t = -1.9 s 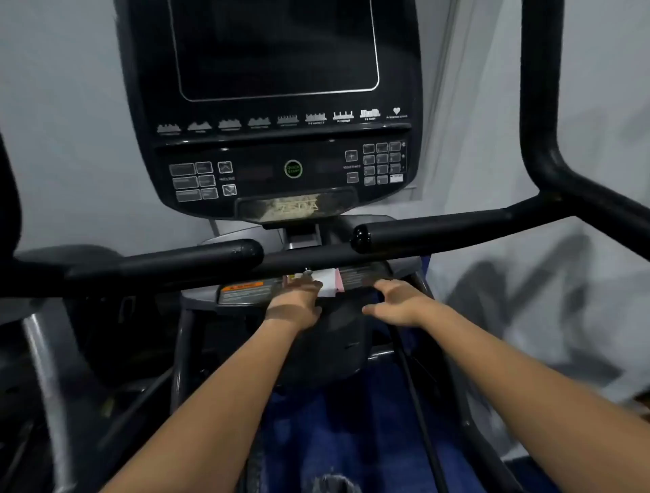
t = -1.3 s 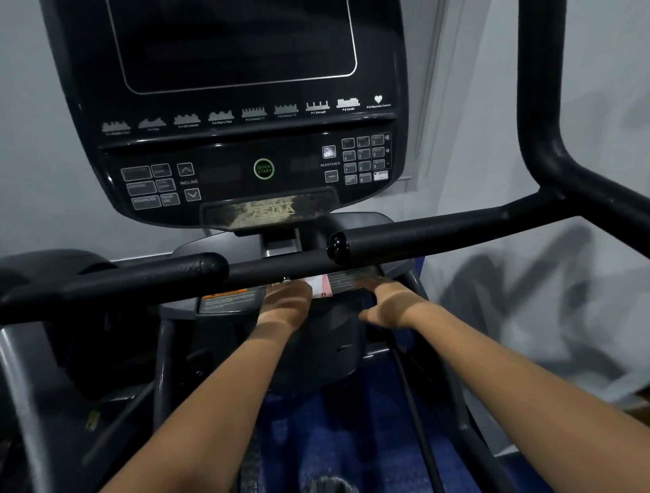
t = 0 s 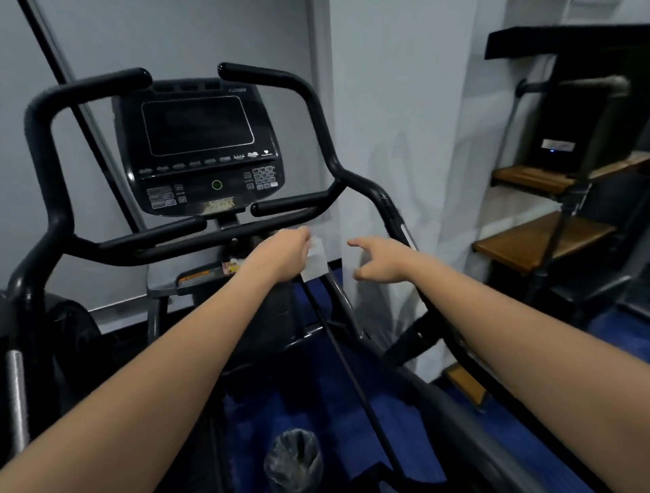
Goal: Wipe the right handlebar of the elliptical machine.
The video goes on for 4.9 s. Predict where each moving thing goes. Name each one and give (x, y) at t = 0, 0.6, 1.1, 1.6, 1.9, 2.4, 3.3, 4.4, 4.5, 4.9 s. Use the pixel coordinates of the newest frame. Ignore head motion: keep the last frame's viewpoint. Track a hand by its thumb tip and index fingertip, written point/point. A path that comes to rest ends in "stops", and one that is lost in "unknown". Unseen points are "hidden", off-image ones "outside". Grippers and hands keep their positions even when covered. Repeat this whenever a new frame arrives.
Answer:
white cleaning wipe: (315, 259) (492, 389) outside outside outside outside outside outside outside (581, 462)
left hand: (307, 238)/(302, 246) (475, 362)/(490, 371) (643, 465)/(648, 478) (623, 461)/(618, 463) (618, 446)/(611, 450) (547, 397)/(521, 412) (532, 392)/(519, 404) (525, 388)/(521, 402) stops
right hand: (357, 272)/(348, 239) (544, 425)/(526, 358) outside outside outside/(641, 477) outside (616, 487)/outside outside outside (571, 459)/(589, 473)

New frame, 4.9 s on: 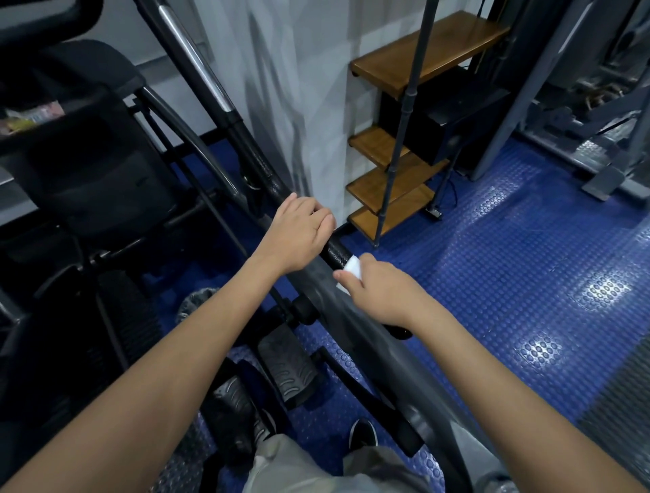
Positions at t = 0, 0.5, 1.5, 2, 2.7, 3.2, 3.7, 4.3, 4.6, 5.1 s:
white cleaning wipe: (350, 271) (383, 305) (365, 287) (402, 329) (397, 319) (375, 297) (395, 316) (387, 305) (402, 322) (383, 310)
left hand: (323, 215)/(329, 229) (323, 215)/(330, 228) (327, 219)/(274, 196) (327, 217)/(285, 226) stops
right hand: (337, 270)/(360, 279) (368, 303)/(391, 312) (349, 280)/(370, 298) (390, 310)/(387, 339) (387, 295)/(368, 328) (358, 299)/(379, 304) (381, 301)/(380, 327) (373, 279)/(360, 317) (389, 306)/(383, 336) (372, 283)/(368, 317)

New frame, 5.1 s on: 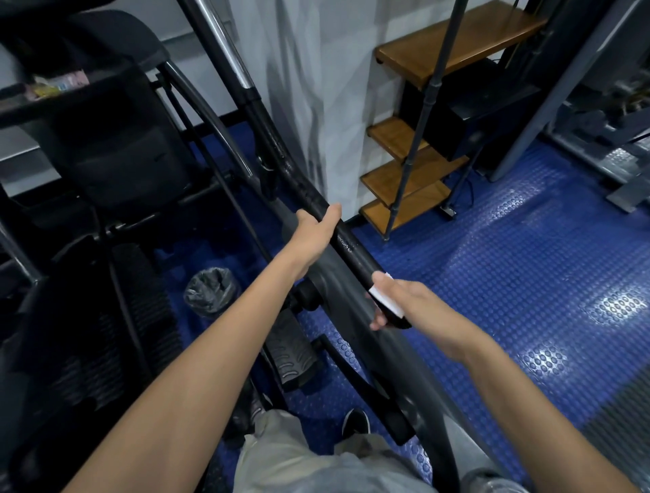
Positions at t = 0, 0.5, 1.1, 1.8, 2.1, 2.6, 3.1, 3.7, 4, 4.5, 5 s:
white cleaning wipe: (386, 298) (401, 307) (399, 300) (391, 300) (404, 314) (384, 291) (401, 302) (398, 296) (391, 298) (394, 290) (372, 274)
right hand: (377, 270)/(370, 304) (380, 303)/(392, 311) (389, 273)/(363, 304) (379, 271)/(367, 306) (397, 286)/(377, 323) (368, 273)/(375, 302) (377, 293)/(392, 318) (382, 269)/(363, 300) (368, 298)/(394, 306) (381, 264)/(359, 298) (350, 273)/(377, 281)

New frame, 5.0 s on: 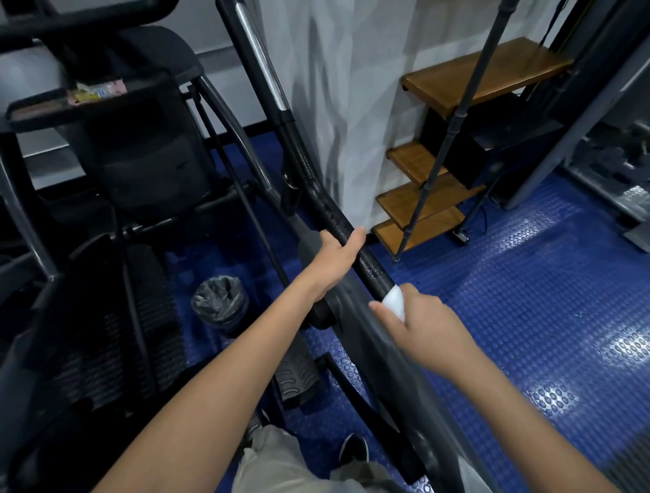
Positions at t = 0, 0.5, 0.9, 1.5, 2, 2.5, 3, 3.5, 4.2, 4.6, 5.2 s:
white cleaning wipe: (394, 303) (405, 310) (388, 295) (380, 285) (397, 303) (387, 296) (387, 296) (394, 290) (380, 275) (377, 281) (381, 278)
left hand: (362, 224)/(328, 227) (367, 227)/(332, 228) (370, 230)/(319, 224) (370, 230)/(316, 221) (356, 211)/(313, 217) (351, 212)/(303, 208) (352, 212)/(304, 209) (354, 211)/(310, 210) stops
right hand: (372, 301)/(398, 310) (381, 308)/(399, 329) (375, 266)/(367, 306) (360, 287)/(389, 290) (380, 283)/(374, 316) (370, 272)/(366, 305) (365, 298)/(396, 300) (379, 264)/(360, 294) (363, 250)/(349, 281) (357, 285)/(384, 287) (361, 253)/(348, 280)

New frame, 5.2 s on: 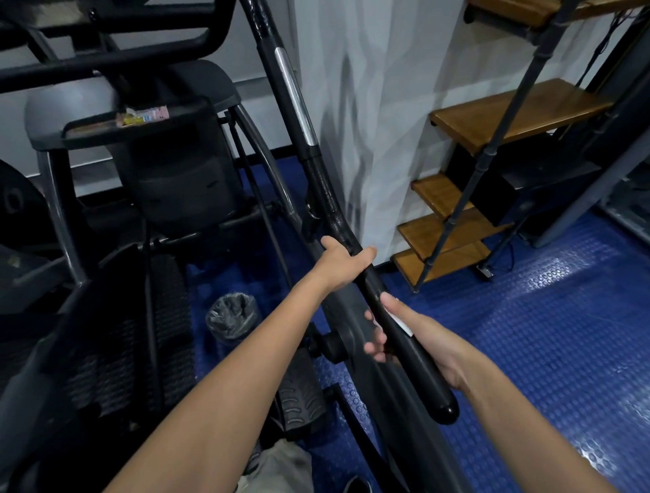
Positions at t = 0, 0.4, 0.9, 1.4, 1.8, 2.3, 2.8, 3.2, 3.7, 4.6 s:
white cleaning wipe: (398, 322) (381, 306) (396, 315) (379, 302) (396, 313) (372, 289) (385, 307) (370, 272) (373, 294) (364, 280)
left hand: (375, 245)/(332, 242) (376, 242)/(327, 239) (368, 235)/(325, 238) (370, 236)/(323, 238) (370, 235)/(320, 236) (366, 229)/(326, 238) (354, 226)/(316, 225) (355, 227)/(317, 227) (353, 226)/(327, 230) (355, 222)/(319, 225)
right hand: (379, 295)/(363, 321) (362, 305)/(391, 306) (380, 301)/(385, 320) (371, 300)/(389, 311) (390, 296)/(366, 332) (358, 285)/(369, 296) (371, 306)/(383, 317) (361, 256)/(346, 286) (361, 297)/(380, 298) (351, 281)/(374, 285)

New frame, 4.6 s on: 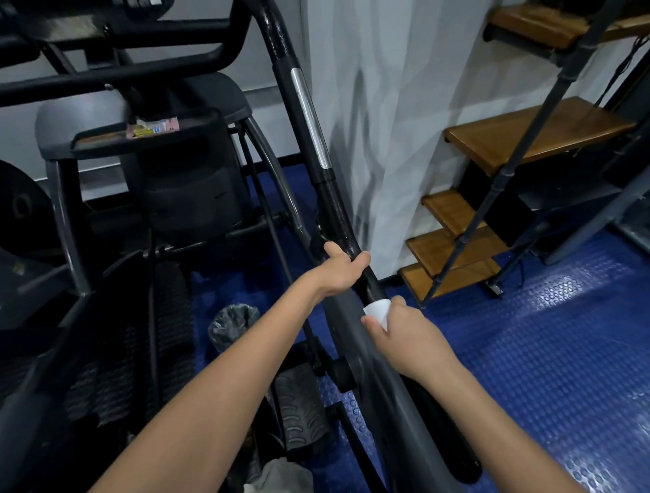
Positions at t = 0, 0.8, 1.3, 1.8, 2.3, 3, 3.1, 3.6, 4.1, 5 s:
white cleaning wipe: (378, 312) (384, 324) (372, 280) (369, 299) (375, 286) (359, 263) (363, 271) (353, 267) (363, 266) (358, 260)
left hand: (368, 249)/(330, 248) (356, 234)/(323, 230) (358, 238)/(348, 244) (357, 236)/(349, 240) (353, 236)/(333, 232) (346, 206)/(324, 198) (350, 203)/(322, 191) (350, 204)/(324, 190) (351, 201)/(326, 189) (353, 202)/(330, 191)
right hand: (364, 313)/(387, 317) (373, 328)/(390, 323) (359, 266)/(347, 290) (357, 302)/(379, 301) (360, 273)/(351, 301) (347, 252)/(341, 273) (348, 264)/(343, 285) (343, 271)/(364, 274) (350, 257)/(339, 281) (342, 255)/(338, 275)

